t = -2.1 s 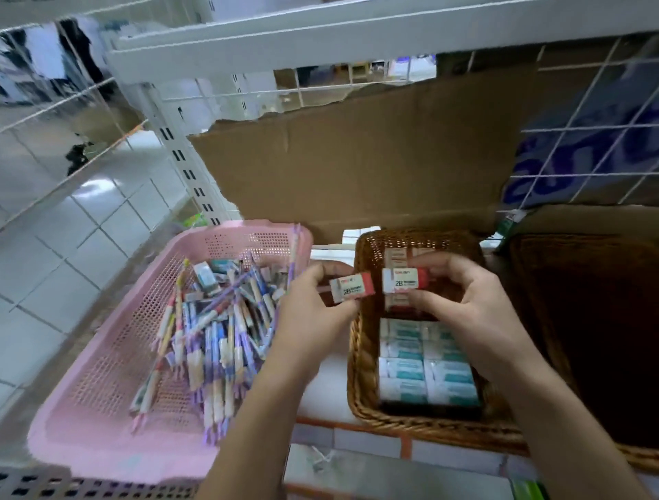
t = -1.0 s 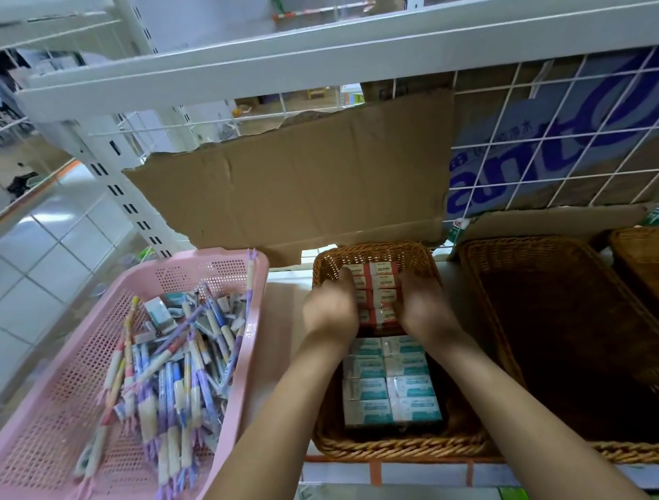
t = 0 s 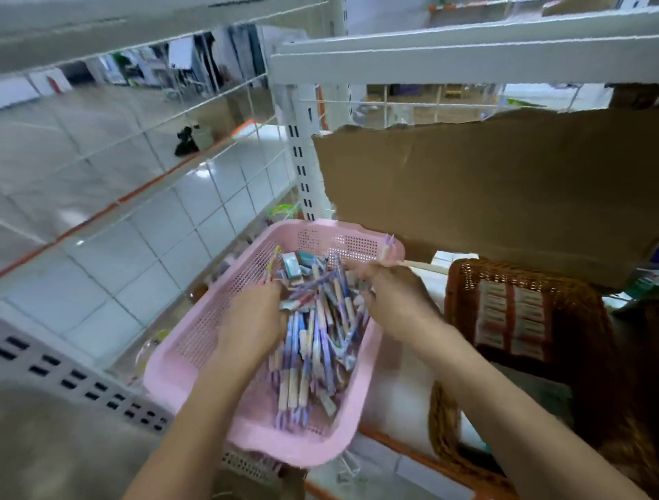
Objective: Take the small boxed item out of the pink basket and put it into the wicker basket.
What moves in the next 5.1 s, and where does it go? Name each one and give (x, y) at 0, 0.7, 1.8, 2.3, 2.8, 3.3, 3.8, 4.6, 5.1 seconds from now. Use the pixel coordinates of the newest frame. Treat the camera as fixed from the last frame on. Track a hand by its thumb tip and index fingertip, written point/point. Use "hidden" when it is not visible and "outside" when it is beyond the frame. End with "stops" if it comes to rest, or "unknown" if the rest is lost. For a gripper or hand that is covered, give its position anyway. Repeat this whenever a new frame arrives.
teal and white boxed eraser: hidden hidden (351, 261) (465, 335) (503, 376) (510, 393) (499, 399) (503, 396) (497, 393)
teal and white boxed eraser: hidden hidden (396, 271) (531, 350) (599, 405) (589, 421) (592, 414) (545, 412) (539, 408)
left hand: (283, 307)/(282, 294) (328, 285)/(327, 279) (350, 257)/(352, 253) (455, 354)/(463, 314) (511, 402)/(517, 361) (505, 391)/(518, 370) (497, 407)/(505, 375) (474, 373)/(483, 350) (484, 376)/(488, 357)
right hand: (374, 287)/(354, 274) (357, 287)/(347, 280) (415, 272)/(395, 262) (552, 354)/(541, 334) (588, 414)/(590, 382) (590, 430)/(579, 394) (567, 420)/(588, 369) (567, 412)/(558, 375) (553, 411)/(540, 374)

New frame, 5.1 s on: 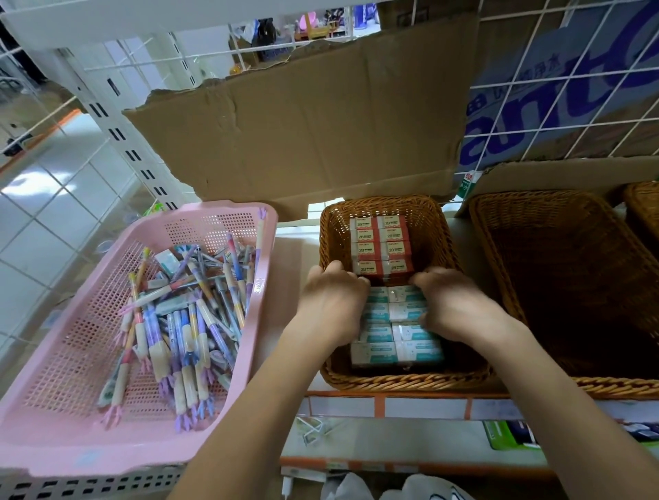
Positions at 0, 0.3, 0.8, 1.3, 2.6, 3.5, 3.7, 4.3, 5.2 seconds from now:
teal and white boxed eraser: (174, 303) (174, 303) (174, 303) (171, 303) (152, 256) (368, 313) (375, 327) (381, 331) (380, 331)
teal and white boxed eraser: hidden hidden hidden hidden (177, 223) (431, 302) (422, 309) (419, 331) (405, 329)
left hand: (363, 302)/(364, 285) (365, 306)/(364, 280) (373, 302)/(369, 255) (154, 311)/(156, 295) (170, 258)/(160, 245) (366, 323)/(374, 293) (376, 330)/(381, 303) (365, 347)/(367, 324) (374, 332)/(371, 313)
right hand: (419, 309)/(407, 284) (420, 307)/(407, 284) (402, 296)/(393, 264) (231, 268)/(224, 271) (192, 235)/(185, 200) (411, 316)/(400, 271) (424, 321)/(411, 277) (428, 325)/(419, 301) (397, 322)/(396, 295)

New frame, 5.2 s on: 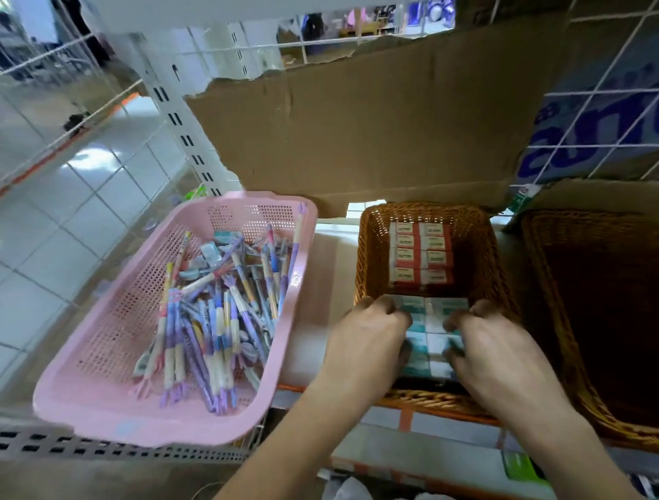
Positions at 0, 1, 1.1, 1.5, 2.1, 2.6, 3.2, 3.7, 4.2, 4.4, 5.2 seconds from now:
red and white boxed eraser: hidden hidden hidden hidden (205, 265) (208, 291) (277, 260) (385, 266) (403, 268) (406, 256) (404, 254)
red and white boxed eraser: hidden hidden hidden hidden hidden hidden (306, 244) (444, 265) (440, 270) (437, 257) (435, 256)
left hand: (409, 342)/(406, 322) (197, 258)/(194, 260) (196, 260)/(191, 262) (187, 263)/(189, 267) (204, 269)/(194, 258) (168, 275)/(190, 300) (276, 276)/(272, 247) (385, 276)/(387, 251) (384, 257)/(390, 261) (390, 254)/(391, 258) (389, 252)/(387, 240)
right hand: (434, 335)/(435, 307) (255, 236)/(258, 235) (259, 238)/(262, 237) (263, 243)/(262, 243) (276, 251)/(277, 259) (270, 270)/(274, 268) (297, 263)/(294, 240) (432, 271)/(444, 249) (454, 262)/(447, 267) (451, 261)/(449, 261) (436, 262)/(440, 253)

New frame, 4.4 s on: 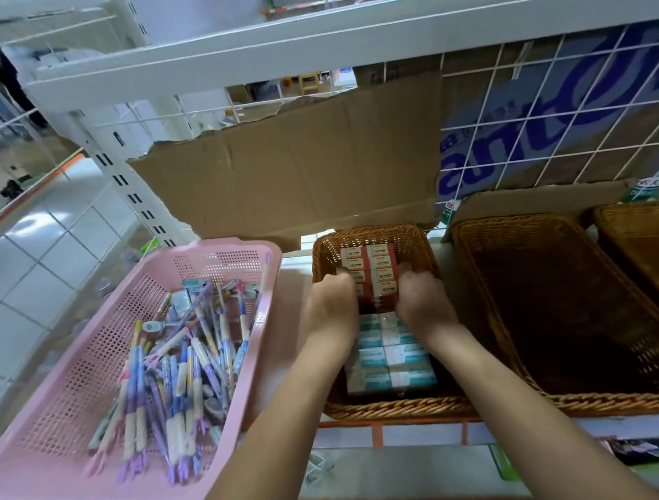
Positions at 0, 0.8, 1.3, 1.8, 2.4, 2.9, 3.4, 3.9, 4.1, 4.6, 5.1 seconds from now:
teal and white boxed eraser: (180, 302) (180, 302) (180, 302) (179, 295) (143, 281) (237, 291) (337, 318) (358, 352) (368, 370) (376, 376) (377, 377)
teal and white boxed eraser: (194, 285) (194, 285) (194, 285) (182, 282) (176, 256) (277, 286) (399, 317) (413, 345) (419, 356) (410, 371) (408, 373)
left hand: (341, 279)/(343, 282) (338, 277)/(335, 266) (175, 336)/(169, 321) (181, 295)/(182, 296) (150, 279)/(151, 271) (247, 303)/(252, 281) (335, 319)/(337, 298) (364, 356)/(371, 328) (368, 374)/(377, 340) (370, 366)/(368, 340) (368, 370)/(363, 350)
right hand: (396, 276)/(395, 277) (383, 280)/(385, 271) (225, 284)/(224, 293) (190, 268)/(189, 279) (183, 249)/(182, 259) (288, 291)/(274, 275) (402, 289)/(382, 283) (405, 347)/(387, 321) (415, 352)/(399, 325) (409, 368)/(404, 347) (407, 365)/(404, 340)

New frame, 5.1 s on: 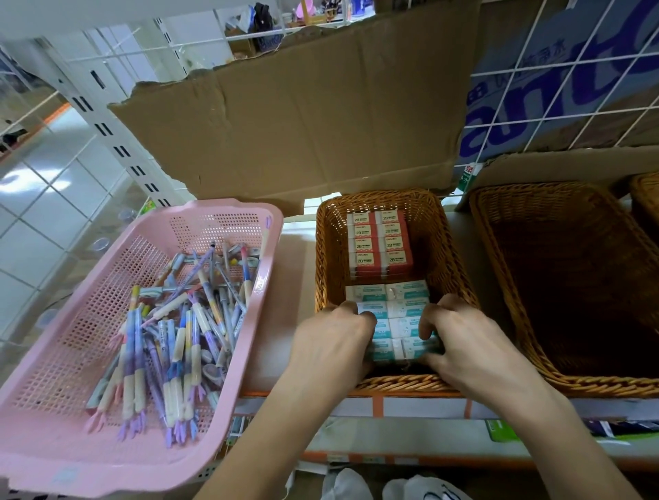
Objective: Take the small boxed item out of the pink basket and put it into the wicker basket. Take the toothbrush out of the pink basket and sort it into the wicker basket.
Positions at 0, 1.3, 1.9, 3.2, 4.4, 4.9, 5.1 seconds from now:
bunch of pastel toothbrushes: hidden (161, 356) (161, 356) (171, 342) (116, 331) (98, 324) (149, 285)
cream and peach toothbrush with blue tip: hidden hidden hidden hidden (167, 317) (184, 318) (204, 273)
cream, blue and pink toothbrush: hidden hidden hidden hidden (108, 272) (96, 265) (144, 232)
left hand: (371, 342)/(367, 321) (308, 294)/(301, 273) (118, 351)/(124, 332) (210, 385)/(213, 326) (128, 306)/(136, 317) (115, 282)/(127, 312) (170, 261)/(193, 272)
right hand: (413, 339)/(411, 314) (319, 287)/(314, 281) (243, 248)/(236, 250) (212, 341)/(224, 338) (202, 332)/(177, 324) (196, 310)/(165, 300) (223, 293)/(209, 288)

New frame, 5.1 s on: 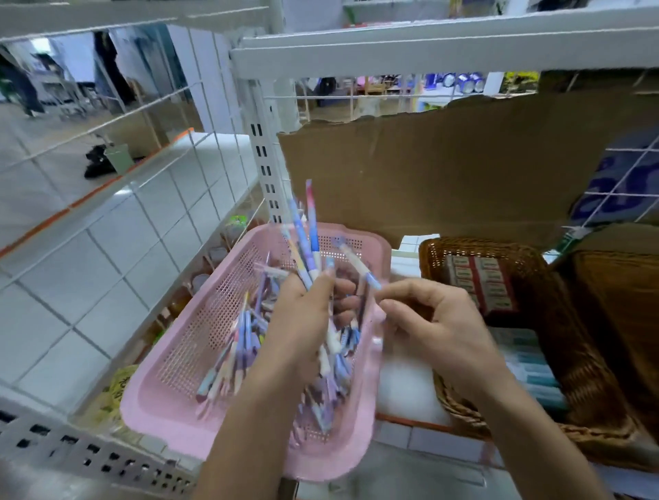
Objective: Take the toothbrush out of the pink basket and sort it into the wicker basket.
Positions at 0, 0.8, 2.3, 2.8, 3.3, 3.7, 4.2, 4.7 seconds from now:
bunch of pastel toothbrushes: (317, 283) outside (629, 292) (618, 306) (647, 311) (637, 307) stops
cream and peach toothbrush with blue tip: (371, 280) outside outside stops
cream and blue toothbrush with purple tip: hidden hidden outside (651, 332) stops
cream, blue and pink toothbrush: (314, 237) (621, 242) (606, 252) (617, 271) (646, 285) (653, 318) (634, 329) (626, 332)
left hand: (329, 267)/(346, 279) (656, 279)/outside (620, 267)/(630, 276) (619, 279)/(615, 284) (651, 286)/outside (614, 270)/(638, 276) (614, 274)/(631, 283) (618, 275)/(632, 284)
right hand: (381, 303)/(370, 295) outside/(658, 305) outside (611, 315)/(605, 307) (649, 286)/(640, 258) (639, 315)/(646, 300) (628, 320)/(626, 307) (622, 323)/(617, 314)

